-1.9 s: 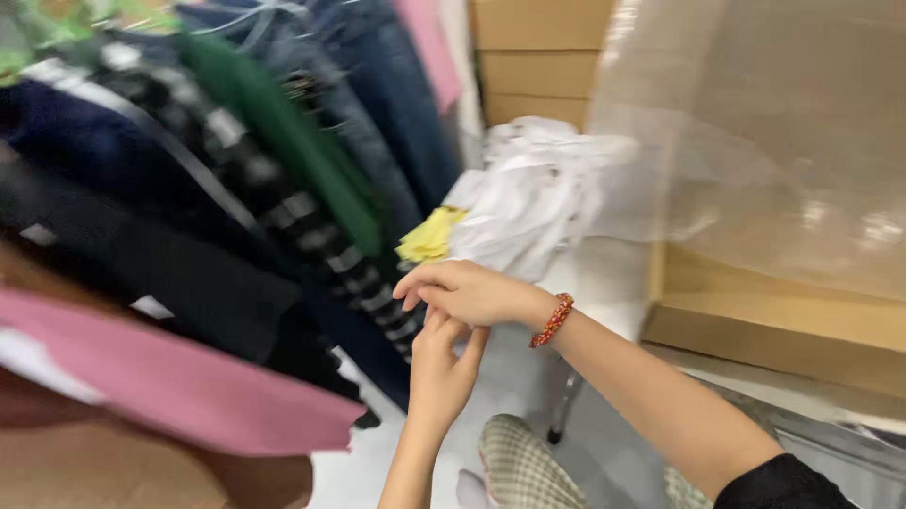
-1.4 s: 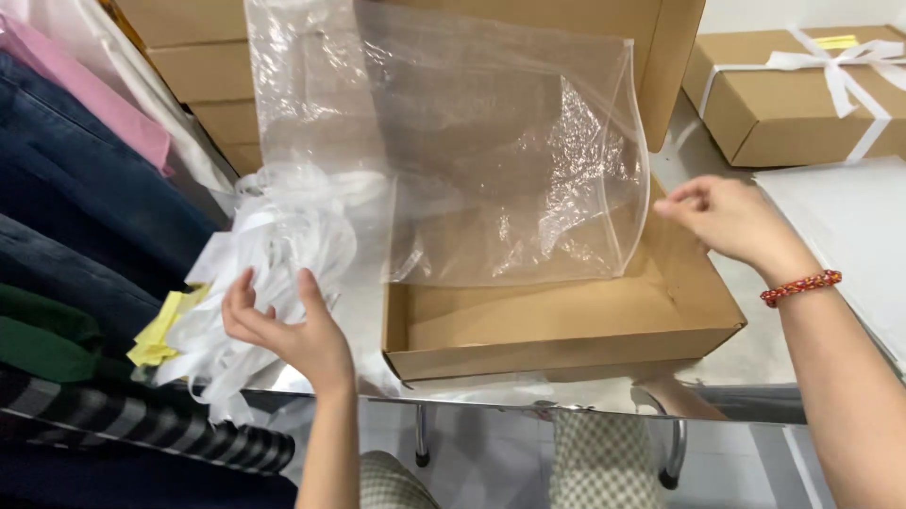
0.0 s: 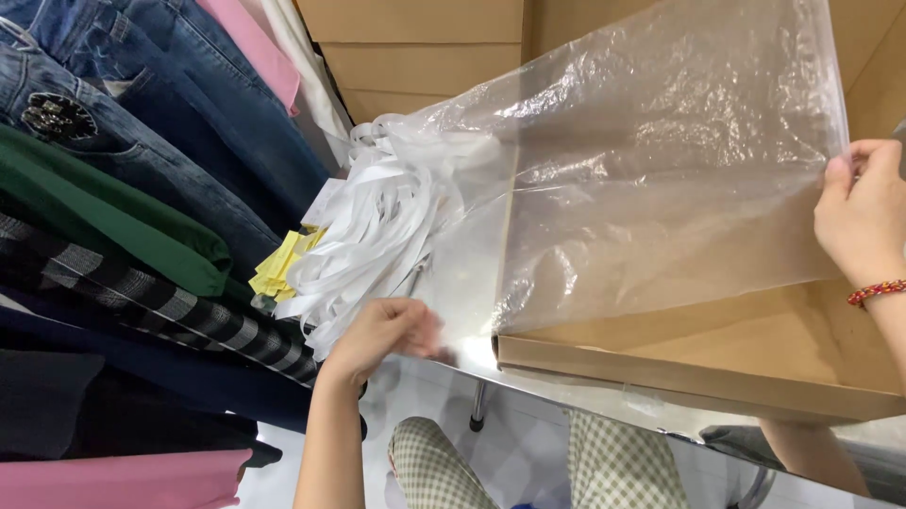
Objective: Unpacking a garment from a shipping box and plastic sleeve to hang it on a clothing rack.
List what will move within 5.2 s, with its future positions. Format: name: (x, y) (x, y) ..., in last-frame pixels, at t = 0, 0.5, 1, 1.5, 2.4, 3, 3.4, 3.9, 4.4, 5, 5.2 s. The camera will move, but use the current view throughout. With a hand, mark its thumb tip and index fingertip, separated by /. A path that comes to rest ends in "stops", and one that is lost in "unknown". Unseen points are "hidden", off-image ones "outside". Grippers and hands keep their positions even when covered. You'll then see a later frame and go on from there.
clear plastic garment bag: (623, 184) (609, 183) (552, 201) (558, 207) (543, 213) (534, 215) (604, 206) (516, 130) (163, 236) (20, 455) outside
left hand: (425, 307)/(435, 326) (399, 140)/(390, 140) (329, 127)/(326, 129) (779, 282)/(792, 287) (809, 266)/(799, 228) (827, 272)/(830, 255) (828, 325)/(833, 310) outside outside outside outside
right hand: (843, 164)/(854, 153) (838, 184)/(847, 165) (763, 192)/(757, 185) (765, 203)/(757, 202) (790, 222)/(776, 244) (781, 228)/(765, 248) (783, 8)/(752, 15) unknown

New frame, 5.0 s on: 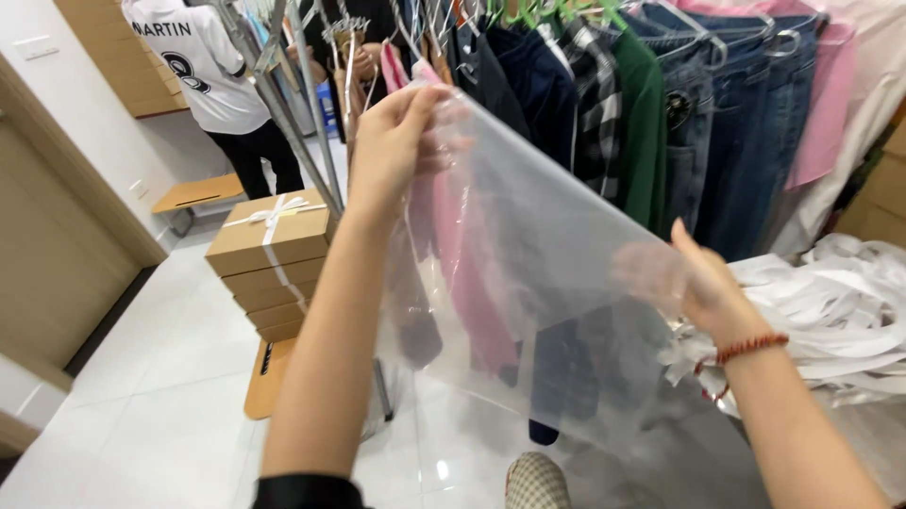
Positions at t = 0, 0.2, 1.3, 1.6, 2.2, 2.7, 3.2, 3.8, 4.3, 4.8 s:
clear plastic garment bag: (531, 276) (501, 251) (651, 253) (668, 281) (685, 292) (739, 278) (862, 353) hidden hidden hidden
left hand: (429, 88)/(449, 90) (396, 110)/(417, 113) (475, 185)/(474, 209) (515, 219)/(526, 227) (530, 207)/(552, 203) (581, 251)/(572, 188) (660, 242)/(659, 205) unknown
right hand: (682, 219)/(634, 249) (676, 219)/(621, 257) (888, 185)/(848, 186) outside/(879, 197) outside/(856, 219) outside outside unknown

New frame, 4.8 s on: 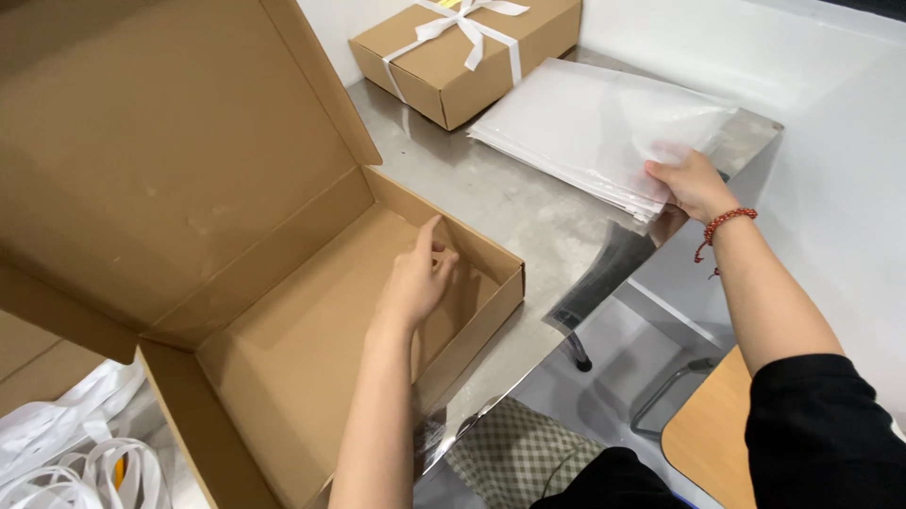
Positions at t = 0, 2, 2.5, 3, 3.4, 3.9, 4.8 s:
clear plastic garment bag: (606, 130) hidden (445, 179) stops
brown cardboard mailer box: (304, 297) (346, 310) (343, 306) (360, 313) (342, 316) (322, 280) (273, 224)
left hand: (453, 261)/(437, 218) (181, 431)/(98, 430) (157, 437)/(95, 411) (96, 496)/(130, 425) (207, 471)/(162, 444) outside/(35, 431) (31, 367)/outside
right hand: (648, 162)/(663, 146) (302, 18)/(287, 22) unknown

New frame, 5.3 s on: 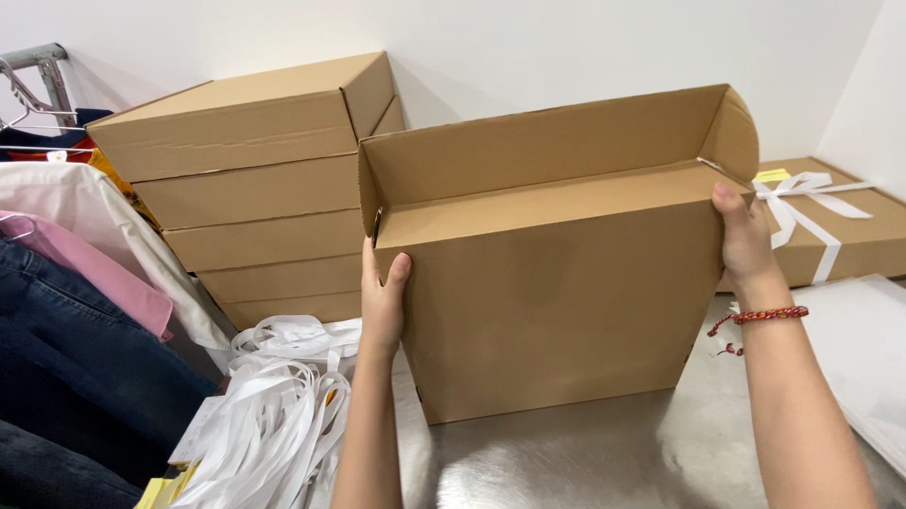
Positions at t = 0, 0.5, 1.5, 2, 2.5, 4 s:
brown cardboard mailer box: (552, 283) (549, 286) (556, 296) (555, 304) (558, 306) (51, 38)
left hand: (406, 257)/(383, 221) (407, 258)/(377, 216) (410, 271)/(367, 212) (407, 284)/(374, 222) (407, 279)/(377, 225) (319, 352)/(310, 324)
right hand: (720, 187)/(704, 175) (737, 186)/(702, 189) (735, 190)/(714, 171) (752, 197)/(712, 174) (748, 203)/(714, 172) (304, 81)/outside

